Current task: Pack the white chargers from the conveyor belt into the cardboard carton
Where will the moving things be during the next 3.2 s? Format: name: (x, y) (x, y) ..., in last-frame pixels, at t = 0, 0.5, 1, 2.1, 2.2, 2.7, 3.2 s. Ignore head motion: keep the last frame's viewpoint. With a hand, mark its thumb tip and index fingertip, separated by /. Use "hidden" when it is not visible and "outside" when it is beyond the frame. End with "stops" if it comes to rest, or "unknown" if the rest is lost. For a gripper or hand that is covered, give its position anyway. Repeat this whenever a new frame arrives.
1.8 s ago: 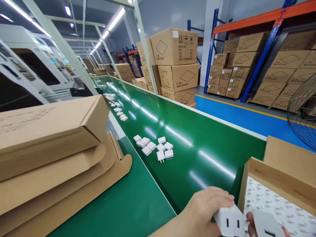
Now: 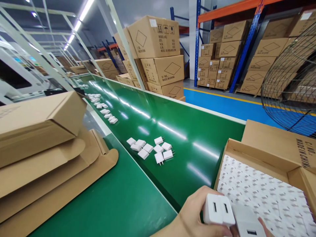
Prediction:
pair of white chargers: (219, 209) (237, 155) hidden hidden hidden hidden hidden
pair of white chargers: (159, 153) (159, 153) (159, 153) (172, 159) (174, 161) (171, 158) (168, 179)
pair of white chargers: (167, 151) (167, 151) (167, 151) (185, 166) (187, 170) (185, 157) (196, 175)
left hand: outside/(222, 199) (234, 164)/(233, 154) unknown

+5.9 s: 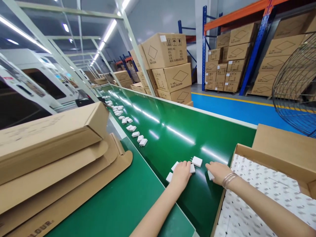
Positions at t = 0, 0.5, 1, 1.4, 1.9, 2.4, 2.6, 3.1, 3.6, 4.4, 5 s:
white charger: (191, 169) (226, 211) (306, 178) hidden hidden hidden hidden hidden hidden hidden hidden
white charger: (211, 174) (239, 212) outside hidden hidden hidden hidden hidden hidden hidden hidden
white charger: (197, 161) (197, 161) (197, 161) (197, 161) (212, 176) (204, 169) (199, 177) (203, 179) (251, 210) (250, 220) outside
white charger: (182, 177) (182, 177) (182, 177) (182, 177) (189, 182) (195, 186) (192, 183) (190, 191) (236, 211) (238, 215) outside
white charger: (170, 177) (170, 177) (170, 177) (170, 177) (180, 186) (192, 196) (189, 191) (192, 200) (197, 193) (204, 184) outside
white charger: hidden (201, 211) (201, 211) (201, 211) (201, 211) (201, 211) (201, 211) (201, 211) (206, 209) (210, 189) outside
left hand: (190, 174)/(192, 167) (228, 216)/(228, 197) (291, 187)/(286, 169) outside/(310, 186) (200, 214)/(206, 205) (189, 205)/(188, 201) (193, 200)/(183, 198) (192, 196)/(194, 194) (202, 210)/(206, 207) (210, 195)/(204, 185) outside/(232, 230)
right hand: (211, 178)/(208, 171) (235, 217)/(227, 198) outside outside/(299, 177) (229, 175)/(226, 171) (202, 177)/(202, 170) (196, 187)/(195, 179) (205, 185)/(201, 180) (238, 225)/(229, 199) (242, 224)/(236, 201) outside/(234, 228)

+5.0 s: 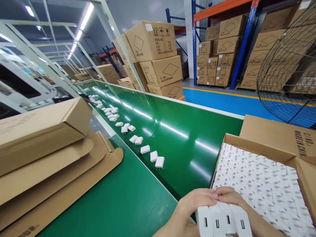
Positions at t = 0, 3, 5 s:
pair of white chargers: (157, 159) (185, 162) (207, 181)
pair of white chargers: (145, 149) (145, 149) (249, 166)
left hand: (216, 224)/(217, 206) (183, 172)/(184, 160) (208, 173)/(215, 172)

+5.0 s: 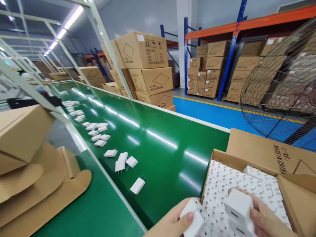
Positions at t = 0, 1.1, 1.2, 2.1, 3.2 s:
pair of white chargers: (193, 217) (232, 163) (231, 164) hidden hidden
pair of white chargers: (239, 212) (243, 167) (244, 167) hidden hidden
white charger: (138, 186) (138, 186) (138, 186) (158, 200) (205, 177)
white charger: (131, 161) (131, 161) (131, 161) (131, 161) (231, 164)
left hand: (193, 211)/(202, 202) (221, 161)/(224, 155) (225, 164)/(226, 158) (153, 210)/(155, 200) (212, 180)/(203, 163)
right hand: (244, 201)/(230, 188) (240, 169)/(239, 162) (240, 169)/(240, 162) (173, 180)/(175, 179) (234, 164)/(234, 157)

